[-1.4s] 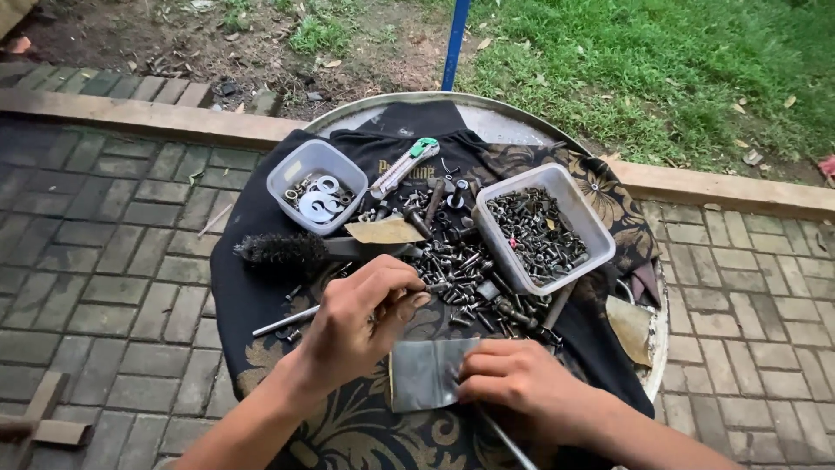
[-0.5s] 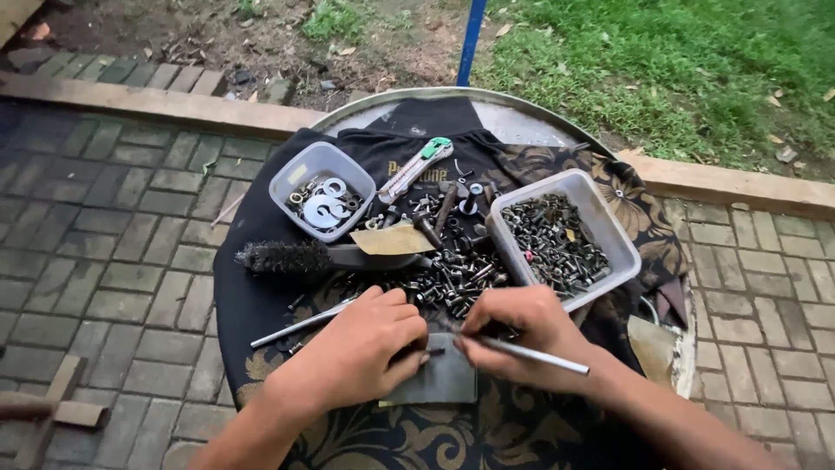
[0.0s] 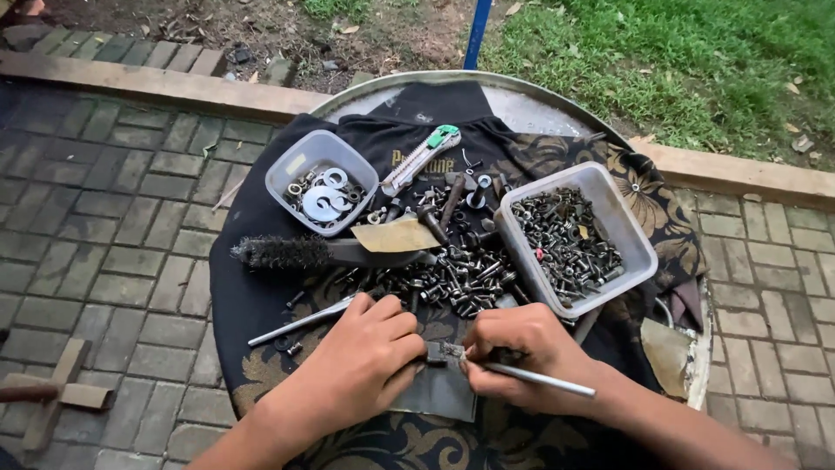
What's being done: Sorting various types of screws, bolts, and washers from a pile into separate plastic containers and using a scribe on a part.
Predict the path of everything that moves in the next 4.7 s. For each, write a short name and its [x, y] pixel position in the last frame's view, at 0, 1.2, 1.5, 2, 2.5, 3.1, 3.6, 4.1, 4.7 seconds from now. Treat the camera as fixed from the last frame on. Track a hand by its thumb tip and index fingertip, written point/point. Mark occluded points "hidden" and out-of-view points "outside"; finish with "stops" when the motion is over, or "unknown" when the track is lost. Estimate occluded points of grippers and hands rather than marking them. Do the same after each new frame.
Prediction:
thin silver metal scribe tool: [519, 373] [537, 363] [530, 359] [552, 353] [515, 389] [511, 389] [508, 387] [507, 395] [505, 397]
right hand: [461, 363]/[492, 366] [473, 343]/[491, 344] [462, 371]/[476, 369] [479, 338]/[499, 350] [452, 384]/[475, 383] [451, 376]/[473, 380] [454, 380]/[479, 382] [457, 396]/[466, 392] [457, 394]/[464, 393]

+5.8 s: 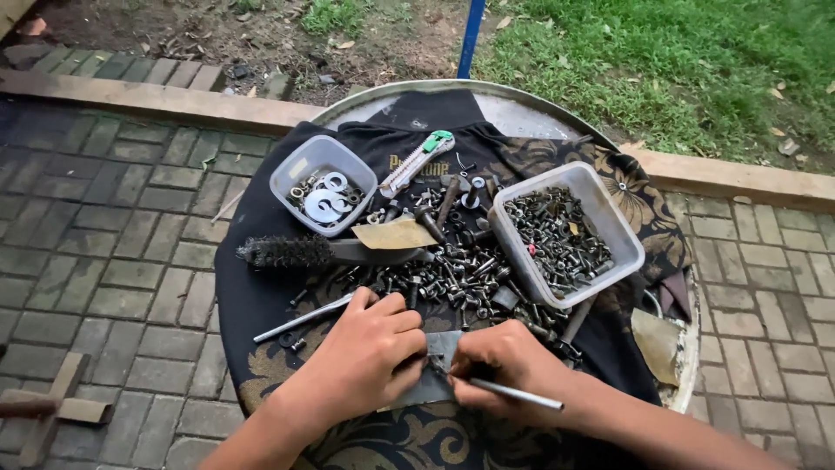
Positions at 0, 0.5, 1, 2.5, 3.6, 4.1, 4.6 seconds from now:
right hand: [449, 384]/[460, 384] [444, 375]/[464, 376] [448, 369]/[463, 367] [456, 387]/[468, 388] [463, 391]/[480, 390] [455, 376]/[468, 379] [448, 380]/[464, 381]

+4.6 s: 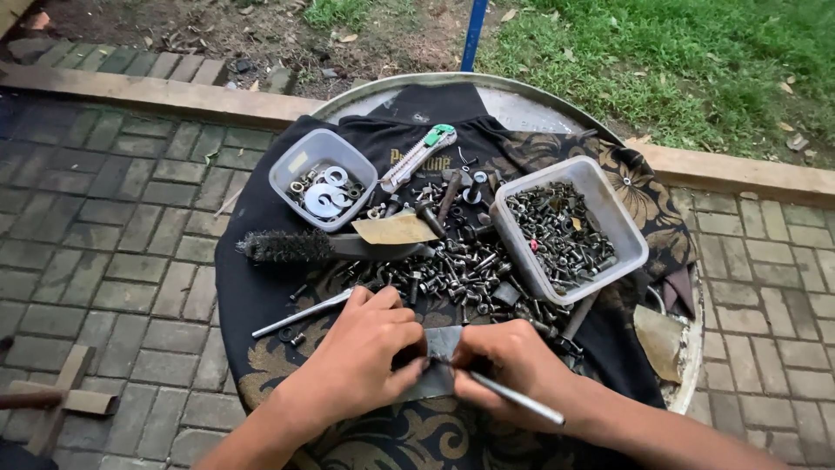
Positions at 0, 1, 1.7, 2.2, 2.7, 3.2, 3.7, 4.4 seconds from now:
thin silver metal scribe tool: [498, 390] [507, 387] [509, 402] [503, 407] [508, 412] [514, 405] [517, 379] [510, 398]
right hand: [447, 376]/[463, 377] [450, 381]/[466, 382] [459, 388]/[469, 386] [458, 394]/[469, 392] [459, 408]/[472, 400] [466, 398]/[471, 393] [464, 373]/[467, 367] [459, 402]/[480, 391]

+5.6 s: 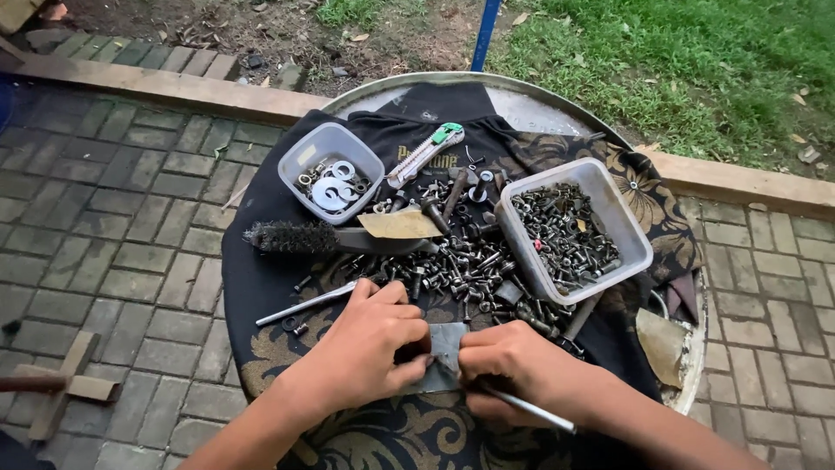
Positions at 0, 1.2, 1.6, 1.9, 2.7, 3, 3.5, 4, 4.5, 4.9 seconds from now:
thin silver metal scribe tool: [509, 398] [508, 388] [530, 373] [520, 372] [512, 368] [507, 383] [505, 367] [510, 369] [506, 369] [511, 362]
right hand: [469, 394]/[479, 391] [469, 392]/[474, 385] [478, 361]/[480, 354] [462, 369]/[477, 361] [461, 359]/[483, 356] [459, 381]/[481, 382] [456, 365]/[480, 365] [457, 363]/[481, 365] [457, 365]/[480, 368] [458, 356]/[477, 353]

